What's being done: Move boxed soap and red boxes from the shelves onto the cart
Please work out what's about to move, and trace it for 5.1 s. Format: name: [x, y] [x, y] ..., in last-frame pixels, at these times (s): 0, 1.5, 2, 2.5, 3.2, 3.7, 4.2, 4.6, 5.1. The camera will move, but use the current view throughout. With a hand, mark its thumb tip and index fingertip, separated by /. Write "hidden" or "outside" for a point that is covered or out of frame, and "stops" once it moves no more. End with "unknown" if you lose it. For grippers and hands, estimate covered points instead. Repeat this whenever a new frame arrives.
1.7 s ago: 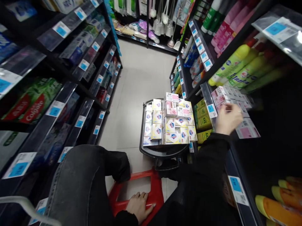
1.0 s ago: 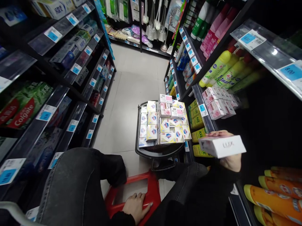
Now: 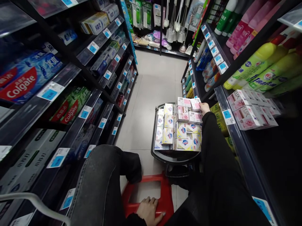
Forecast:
pink and white LUX soap box: [249, 117] [249, 117] [249, 117] [249, 117] [249, 117] [249, 117] [249, 117] [248, 115] [260, 126]
right hand: [197, 102]/[197, 104] [186, 101]/[184, 99] [197, 98]/[196, 97] [195, 104]/[197, 100] [197, 118]/[199, 120] [197, 117]/[198, 120] unknown

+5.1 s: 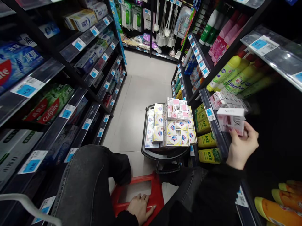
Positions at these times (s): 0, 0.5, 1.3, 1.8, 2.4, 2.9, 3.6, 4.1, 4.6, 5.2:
pink and white LUX soap box: [183, 105] [183, 105] [183, 105] [183, 105] [183, 105] [183, 104] [186, 108] [186, 108] [191, 103] [187, 107]
pink and white LUX soap box: [231, 120] [199, 138] [197, 135] [218, 143] [237, 139] stops
left hand: [156, 203]/[148, 201] [155, 204]/[148, 201] [154, 206]/[147, 203] [153, 205]/[146, 202] [154, 205]/[148, 201] [153, 207]/[147, 203] stops
right hand: [231, 128]/[239, 122] [198, 141]/[193, 138] [201, 138]/[199, 138] [219, 149]/[222, 144] [230, 132]/[248, 126] [178, 108]/[183, 103] [192, 109]/[193, 110] [190, 108]/[191, 109] [187, 103]/[193, 104] [184, 106]/[190, 106]

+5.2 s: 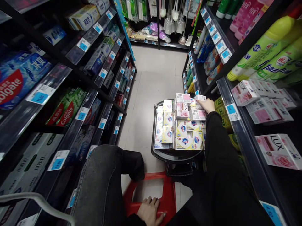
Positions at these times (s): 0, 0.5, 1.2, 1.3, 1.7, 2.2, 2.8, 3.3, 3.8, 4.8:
pink and white LUX soap box: [201, 102] [199, 100] [195, 96] [195, 96] [195, 98] [195, 100] [196, 102] stops
pink and white LUX soap box: [280, 151] [280, 151] [280, 151] [280, 151] [280, 151] [280, 151] [280, 151] [280, 151] [280, 151] [225, 155]

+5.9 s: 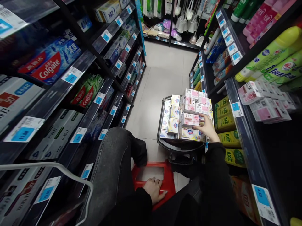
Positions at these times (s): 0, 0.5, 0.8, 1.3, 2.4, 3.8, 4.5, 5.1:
pink and white LUX soap box: [264, 111] [264, 111] [264, 111] [262, 109] hidden [205, 120] stops
pink and white LUX soap box: [281, 112] [281, 112] [281, 112] [281, 112] [281, 112] [281, 112] [269, 168] [218, 136]
right hand: [193, 126]/[197, 115] [192, 122]/[191, 117] [192, 122]/[192, 117] [252, 110]/[262, 107] unknown

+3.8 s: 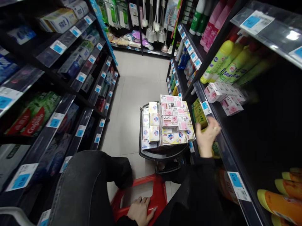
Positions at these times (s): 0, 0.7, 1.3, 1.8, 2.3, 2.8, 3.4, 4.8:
pink and white LUX soap box: [231, 105] [230, 160] [195, 136] [172, 143] [175, 143] [184, 137] stops
right hand: [200, 123]/[209, 117] [228, 147]/[227, 137] [201, 140]/[199, 137] [178, 143]/[179, 139] [181, 141]/[181, 137] [175, 142]/[193, 135] [176, 140]/[193, 134] [183, 135]/[199, 128]

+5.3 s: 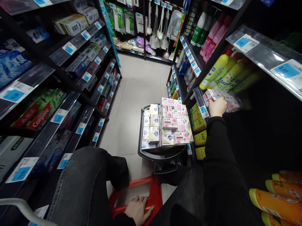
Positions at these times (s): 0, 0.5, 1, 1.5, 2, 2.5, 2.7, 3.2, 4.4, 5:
pink and white LUX soap box: [209, 97] [218, 99] [218, 154] [176, 141] [170, 139] [171, 136] stops
right hand: [210, 100]/[220, 98] [218, 103]/[225, 100] [212, 142]/[200, 136] [179, 147]/[181, 149] [170, 146]/[174, 148] [172, 141]/[173, 146] [172, 141]/[173, 148] [165, 136]/[173, 132] [189, 139]/[192, 138] [187, 139]/[189, 138]

